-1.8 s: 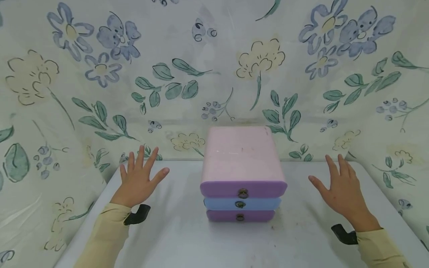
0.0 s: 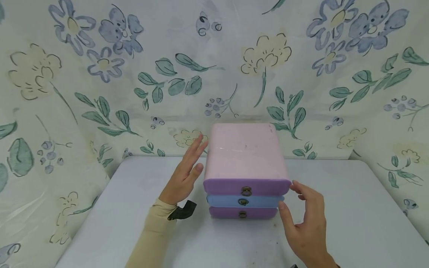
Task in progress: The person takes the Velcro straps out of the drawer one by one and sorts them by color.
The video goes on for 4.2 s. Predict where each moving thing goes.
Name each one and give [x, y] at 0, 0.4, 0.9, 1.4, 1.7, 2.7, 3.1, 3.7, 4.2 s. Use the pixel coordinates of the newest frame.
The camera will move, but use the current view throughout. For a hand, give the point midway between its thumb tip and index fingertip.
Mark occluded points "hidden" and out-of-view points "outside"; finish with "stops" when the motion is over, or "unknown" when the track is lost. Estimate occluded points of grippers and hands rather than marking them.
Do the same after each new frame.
left hand: [195, 151] [198, 152] [202, 155] [205, 157] stops
right hand: [277, 190] [256, 197] [242, 198] [238, 197] [235, 197] [236, 194] [238, 194] [238, 199] [239, 206]

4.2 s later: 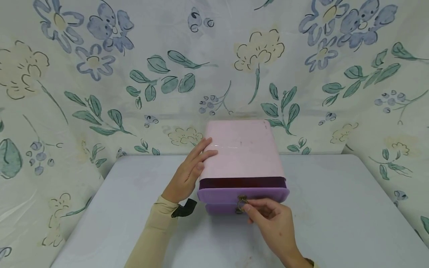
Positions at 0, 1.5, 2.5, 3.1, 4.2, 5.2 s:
purple top drawer: [243, 192] [244, 202] [245, 206] stops
right hand: [234, 203] [235, 223] [235, 233] [238, 235] [276, 211] [250, 200]

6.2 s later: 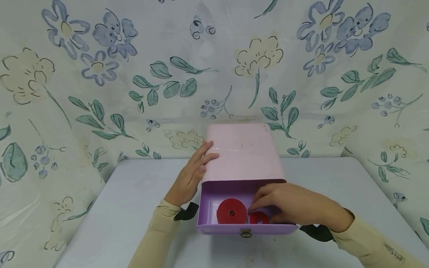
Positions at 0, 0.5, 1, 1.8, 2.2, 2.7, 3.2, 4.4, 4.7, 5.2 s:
small red Velcro roll: [259, 218] [259, 217] [259, 210] [272, 199] [278, 192] [288, 186] [301, 176] [313, 172] [310, 173] [306, 178]
right hand: [247, 218] [248, 217] [248, 210] [262, 199] [268, 193] [278, 186] [292, 177] [301, 172] [300, 173] [295, 177]

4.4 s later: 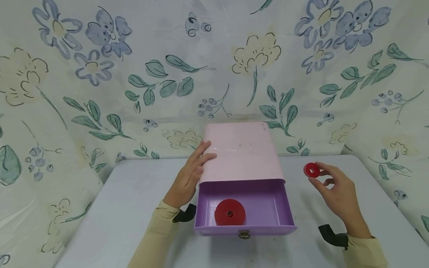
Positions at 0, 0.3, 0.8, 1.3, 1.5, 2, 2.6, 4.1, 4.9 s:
small red Velcro roll: [312, 170] [310, 171] [305, 177] [302, 180] [301, 182] stops
right hand: [300, 171] [299, 172] [294, 176] [291, 180] [289, 181] [290, 185] [290, 185] [294, 170] [272, 176]

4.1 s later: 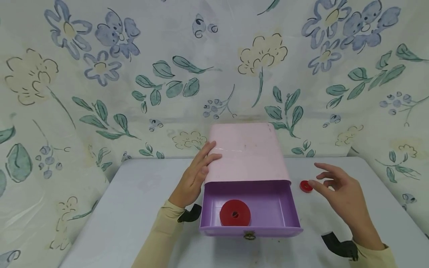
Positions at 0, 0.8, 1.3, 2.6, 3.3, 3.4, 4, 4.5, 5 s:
right hand: [300, 172] [278, 177] [259, 184] [238, 198] [222, 195] [222, 197] [222, 208] stops

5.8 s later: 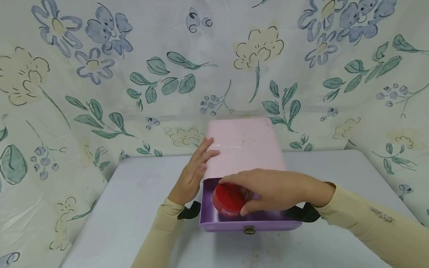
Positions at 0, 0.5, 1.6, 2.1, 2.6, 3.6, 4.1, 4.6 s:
large red Velcro roll: [229, 199] [238, 187] [276, 167] [291, 160] [304, 159] [318, 162] [322, 164] [326, 168]
right hand: [220, 200] [229, 187] [265, 168] [280, 161] [292, 159] [306, 160] [310, 164] [314, 168]

